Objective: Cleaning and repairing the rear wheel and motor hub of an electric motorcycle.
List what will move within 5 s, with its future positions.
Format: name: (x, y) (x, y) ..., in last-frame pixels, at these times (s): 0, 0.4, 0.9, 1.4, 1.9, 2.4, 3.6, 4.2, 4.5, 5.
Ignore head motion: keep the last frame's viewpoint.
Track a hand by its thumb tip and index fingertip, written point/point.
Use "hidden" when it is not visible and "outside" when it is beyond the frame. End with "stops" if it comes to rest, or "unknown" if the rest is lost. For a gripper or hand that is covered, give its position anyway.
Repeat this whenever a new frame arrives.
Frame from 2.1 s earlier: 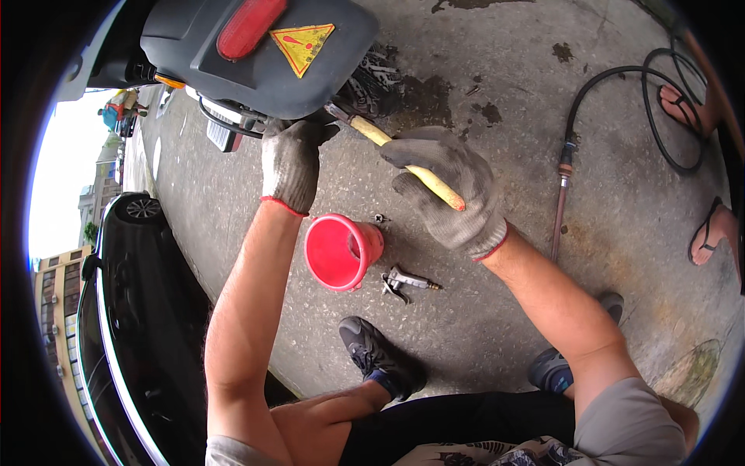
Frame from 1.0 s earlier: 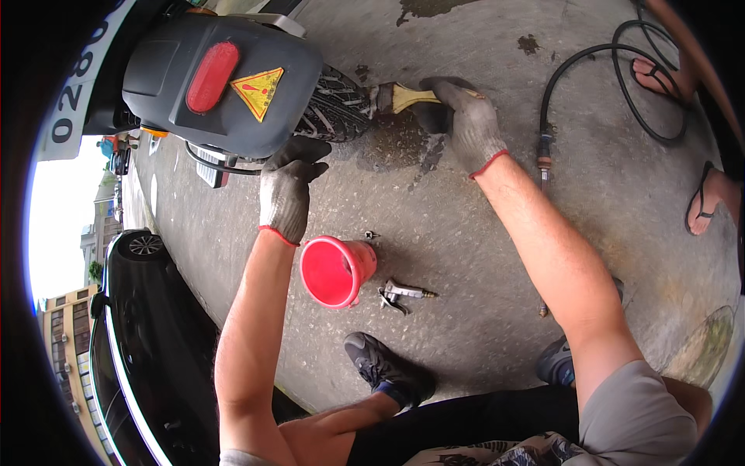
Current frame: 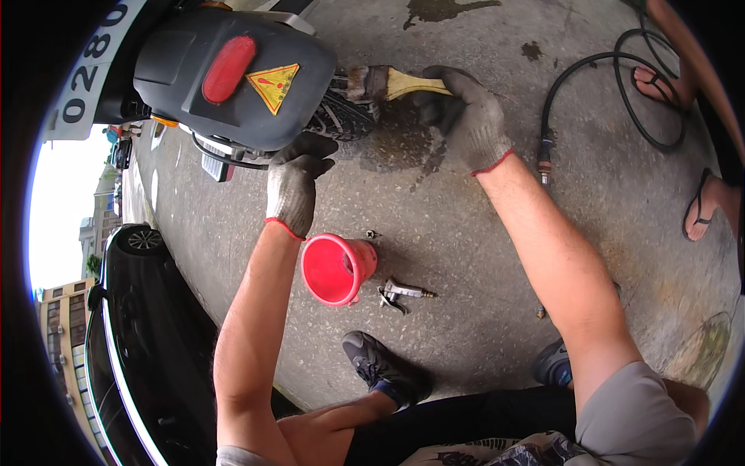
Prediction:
yellow-handled paintbrush: (413, 84) (403, 122) (369, 159) (335, 249) (391, 180) (439, 124) (413, 160) (355, 156) (404, 160) (402, 160)
left hand: (321, 162)/(332, 142) (319, 159)/(329, 141) (300, 146)/(306, 135) (293, 144)/(301, 132) (310, 156)/(319, 136) (318, 160)/(330, 141) (303, 146)/(311, 130) (300, 151)/(307, 140) (300, 148)/(308, 128) (307, 154)/(316, 135)
right hand: (451, 74)/(428, 71) (420, 128)/(409, 113) (373, 180)/(365, 159) (341, 256)/(343, 243) (335, 287)/(335, 281) (454, 113)/(442, 115) (414, 166)/(411, 147) (362, 184)/(354, 155) (407, 184)/(404, 161) (404, 180)/(399, 159)

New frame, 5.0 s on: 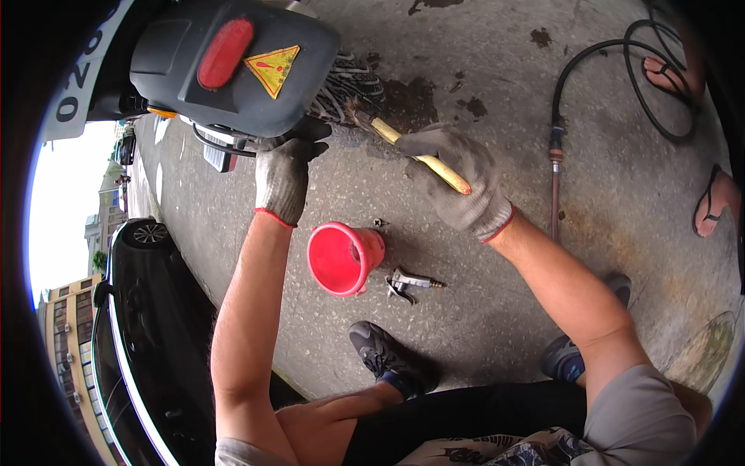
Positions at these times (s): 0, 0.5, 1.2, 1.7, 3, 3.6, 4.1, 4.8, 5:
yellow-handled paintbrush: (407, 147) (425, 135) (431, 94) (424, 60) (383, 126) (412, 142) (407, 150) (434, 124) (425, 56)
left hand: (308, 142)/(317, 123) (310, 144)/(318, 123) (305, 141)/(308, 126) (299, 137)/(304, 113) (312, 145)/(323, 125) (311, 142)/(321, 120) (300, 131)/(303, 116) (289, 134)/(292, 116) (304, 147)/(314, 126)
right hand: (409, 168)/(405, 146) (432, 139)/(435, 127) (456, 84)/(431, 81) (459, 48)/(433, 52) (400, 156)/(391, 130) (418, 162)/(412, 145) (414, 160)/(411, 146) (437, 120)/(431, 116) (436, 43)/(425, 44)

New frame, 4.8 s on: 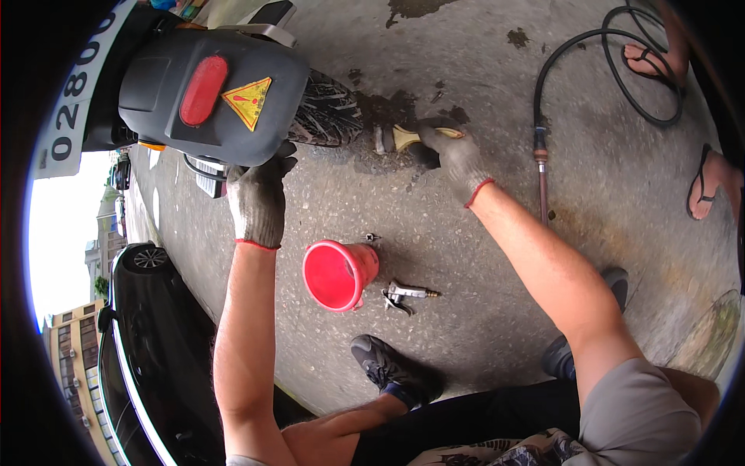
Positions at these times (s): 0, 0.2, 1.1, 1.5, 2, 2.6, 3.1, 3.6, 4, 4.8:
yellow-handled paintbrush: (416, 137) (400, 71) (388, 94) (362, 150) (341, 172) (420, 139) (387, 69) (333, 213) (362, 190) (416, 151)
left hand: (275, 158)/(277, 141) (290, 170)/(298, 149) (302, 170)/(312, 149) (287, 165)/(297, 148) (282, 164)/(288, 150) (262, 148)/(263, 142) (276, 157)/(278, 142) (279, 151)/(283, 134) (284, 153)/(286, 129) (294, 161)/(298, 139)
right hand: (418, 133)/(412, 130) (409, 57)/(399, 58) (418, 87)/(400, 86) (373, 162)/(365, 136) (360, 188)/(349, 168) (429, 131)/(422, 124) (420, 56)/(399, 60) (331, 206)/(337, 205) (341, 293)/(339, 286) (430, 145)/(423, 137)

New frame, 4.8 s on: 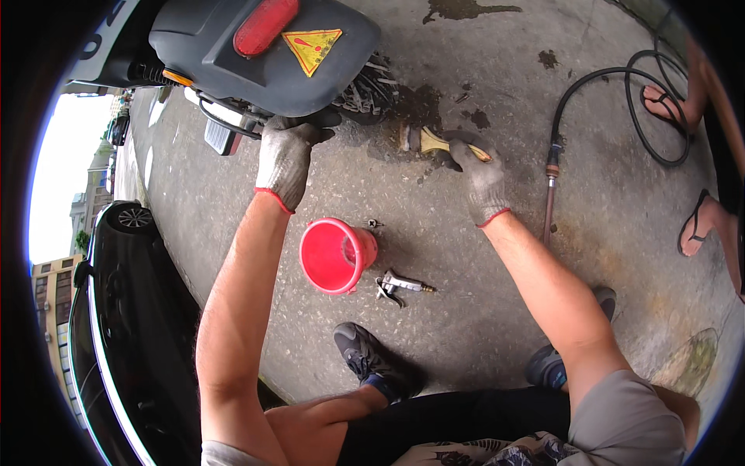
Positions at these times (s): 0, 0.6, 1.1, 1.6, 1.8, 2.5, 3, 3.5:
yellow-handled paintbrush: (440, 143) (398, 146) (445, 95) (442, 114) (435, 64) (432, 110) (365, 194) hidden
left hand: (318, 130)/(327, 109) (306, 115)/(311, 107) (306, 128)/(315, 111) (313, 137)/(324, 117) (324, 143)/(337, 121) (320, 135)/(332, 114) (309, 123)/(316, 104) (308, 127)/(319, 104)
right hand: (456, 140)/(449, 132) (406, 169)/(401, 146) (476, 87)/(459, 85) (455, 95)/(444, 97) (449, 50)/(438, 48) (460, 107)/(447, 99) (365, 200)/(365, 192) (333, 276)/(334, 269)

